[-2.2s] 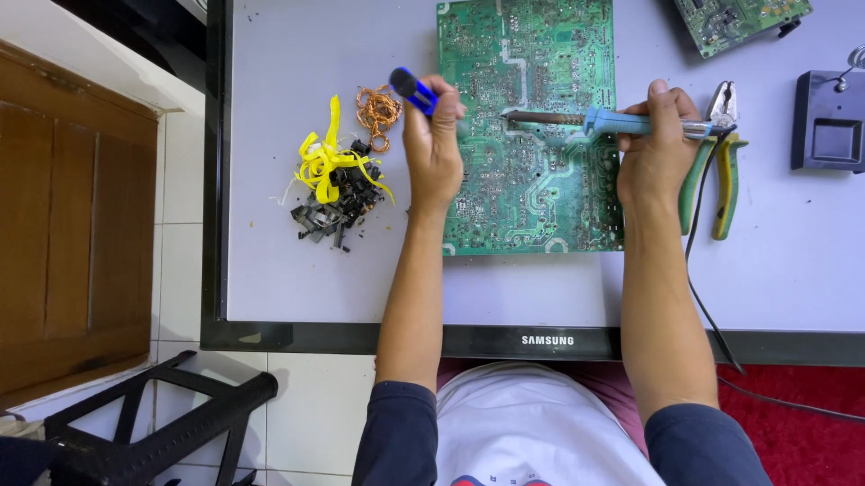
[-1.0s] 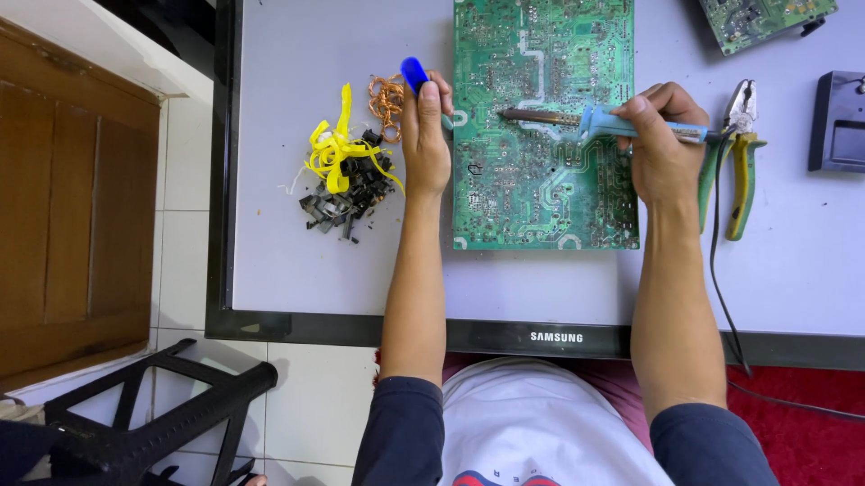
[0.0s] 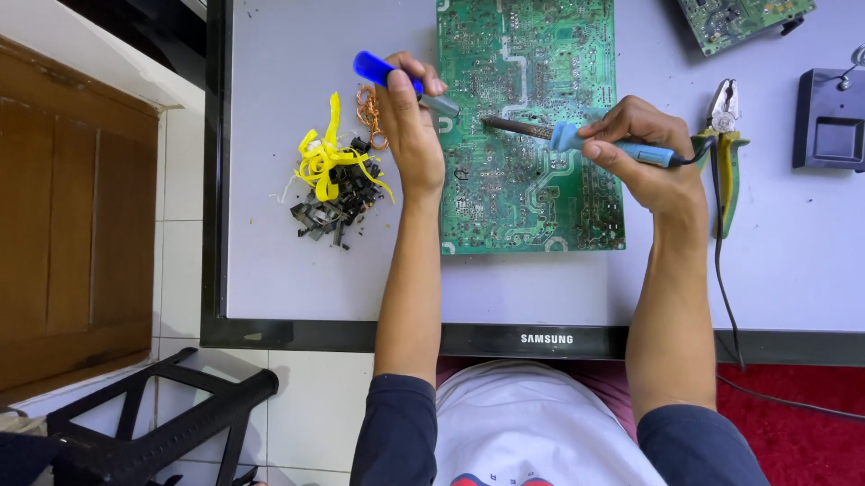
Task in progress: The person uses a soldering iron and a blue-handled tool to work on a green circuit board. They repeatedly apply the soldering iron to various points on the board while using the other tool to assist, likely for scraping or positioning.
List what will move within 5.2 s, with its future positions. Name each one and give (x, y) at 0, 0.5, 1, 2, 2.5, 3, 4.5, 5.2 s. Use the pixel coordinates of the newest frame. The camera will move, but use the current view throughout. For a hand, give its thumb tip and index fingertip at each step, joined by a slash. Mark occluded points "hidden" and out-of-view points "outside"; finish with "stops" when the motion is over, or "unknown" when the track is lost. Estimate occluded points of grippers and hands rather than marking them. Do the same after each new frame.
light blue soldering iron: (578, 139) (576, 141) (613, 123) (603, 130) (591, 131) (591, 135) (609, 139) (581, 154)
blue desoldering pump: (407, 85) (431, 83) (446, 82) (403, 112) (399, 114) (398, 123) stops
left hand: (397, 80)/(421, 72) (423, 74)/(449, 74) (442, 75)/(467, 74) (375, 86)/(414, 113) (391, 103)/(412, 104) (388, 113)/(410, 112) (386, 117)/(414, 120) (392, 117)/(418, 121)
right hand: (585, 147)/(598, 152) (578, 150)/(592, 156) (655, 87)/(659, 119) (670, 79)/(633, 115) (634, 86)/(629, 114) (618, 107)/(635, 104) (644, 114)/(665, 114) (616, 129)/(634, 118)

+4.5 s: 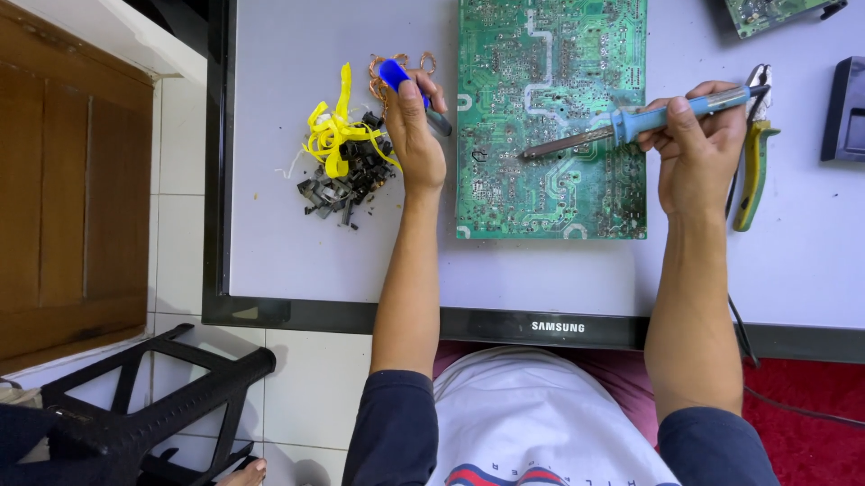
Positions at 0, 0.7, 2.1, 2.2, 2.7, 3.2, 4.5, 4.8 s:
light blue soldering iron: (635, 123) (606, 137) (604, 138) (612, 136) (607, 137) (604, 137) (606, 138) (593, 135)
right hand: (676, 97)/(697, 98) (646, 111)/(665, 101) (644, 110)/(661, 104) (655, 107)/(669, 102) (648, 106)/(665, 103) (642, 109)/(660, 103) (644, 109)/(660, 102) (634, 113)/(649, 109)

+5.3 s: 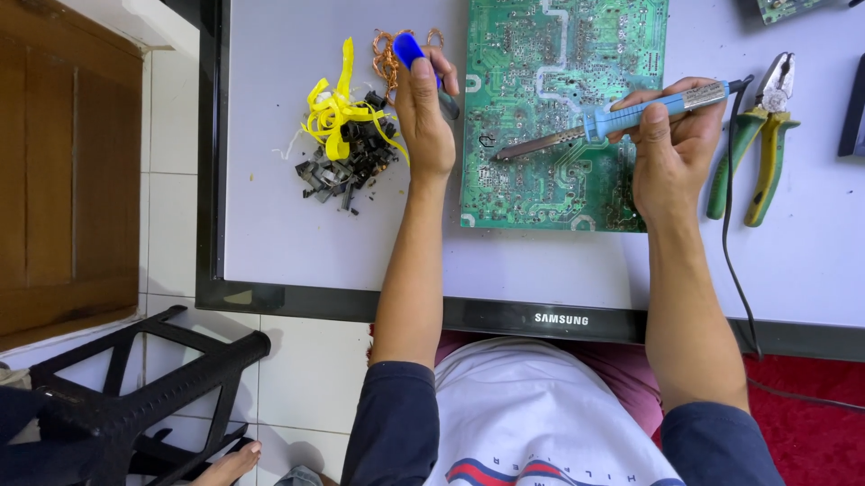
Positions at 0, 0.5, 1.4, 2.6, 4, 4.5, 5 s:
right hand: (657, 105)/(672, 95) (653, 105)/(670, 98) (658, 103)/(677, 93) (664, 102)/(679, 94) (649, 116)/(673, 102) (668, 108)/(690, 98) (649, 109)/(671, 99)

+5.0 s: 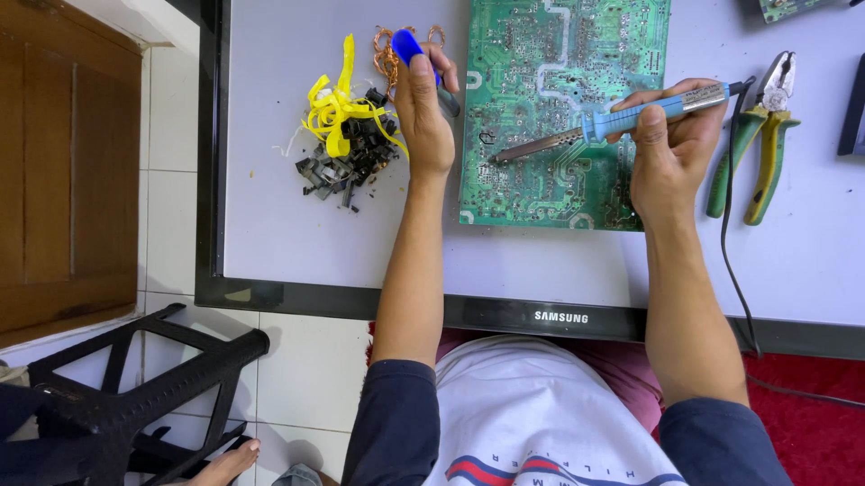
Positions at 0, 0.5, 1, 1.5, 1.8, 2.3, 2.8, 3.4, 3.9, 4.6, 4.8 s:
light blue soldering iron: (608, 123) (611, 123) (610, 122) (611, 125) (611, 127) (611, 127) (631, 126) (648, 124) (653, 121) (613, 122) (610, 122)
blue desoldering pump: (426, 73) (423, 72) (424, 76) (437, 94) (440, 93) (441, 96) (449, 99) (496, 120) (431, 104) (451, 99) (450, 89)
left hand: (418, 65)/(449, 70) (416, 61)/(444, 67) (408, 62)/(445, 71) (422, 80)/(456, 90) (425, 81)/(458, 91) (428, 82)/(461, 94) (435, 85)/(469, 97) (530, 138)/(518, 125) (442, 103)/(450, 94) (447, 87)/(469, 104) (453, 86)/(473, 88)
right hand: (651, 106)/(673, 97) (650, 100)/(675, 105) (652, 102)/(677, 104) (653, 102)/(680, 104) (654, 102)/(690, 90) (653, 99)/(701, 78) (679, 94)/(725, 82) (702, 94)/(777, 82) (707, 93)/(759, 73) (656, 98)/(682, 104) (652, 103)/(676, 103)

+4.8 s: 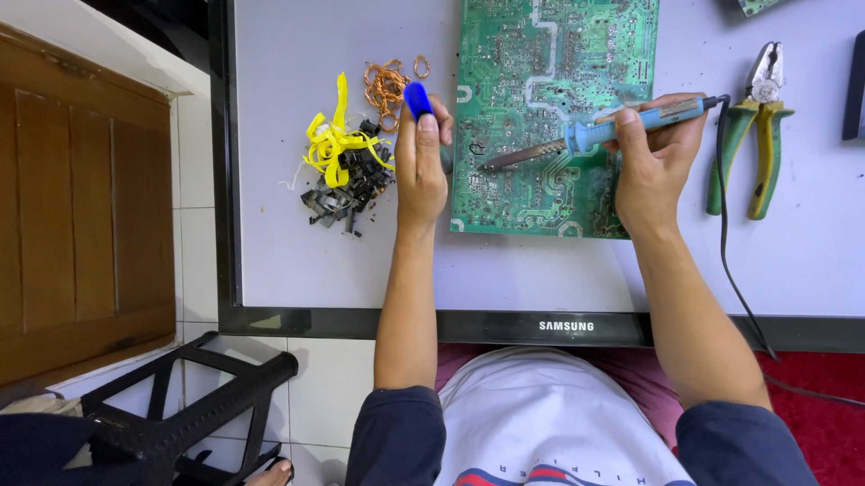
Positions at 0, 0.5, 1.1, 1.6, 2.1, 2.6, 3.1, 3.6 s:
light blue soldering iron: (591, 134) (590, 136) (591, 135) (610, 130) (617, 130) (589, 134) (589, 140) (588, 160)
blue desoldering pump: (427, 121) (388, 131) (398, 143) (417, 145) (435, 135) (396, 134) (410, 136) (409, 128)
left hand: (428, 118)/(449, 118) (372, 124)/(398, 118) (379, 140)/(408, 136) (404, 141)/(432, 138) (458, 135)/(461, 127) (377, 131)/(409, 132) (399, 122)/(425, 136) (400, 119)/(426, 120)
right hand: (628, 112)/(653, 110) (621, 116)/(656, 106) (619, 118)/(653, 101) (647, 97)/(674, 94) (656, 98)/(686, 95) (626, 106)/(649, 104) (621, 123)/(652, 108) (621, 141)/(639, 135)

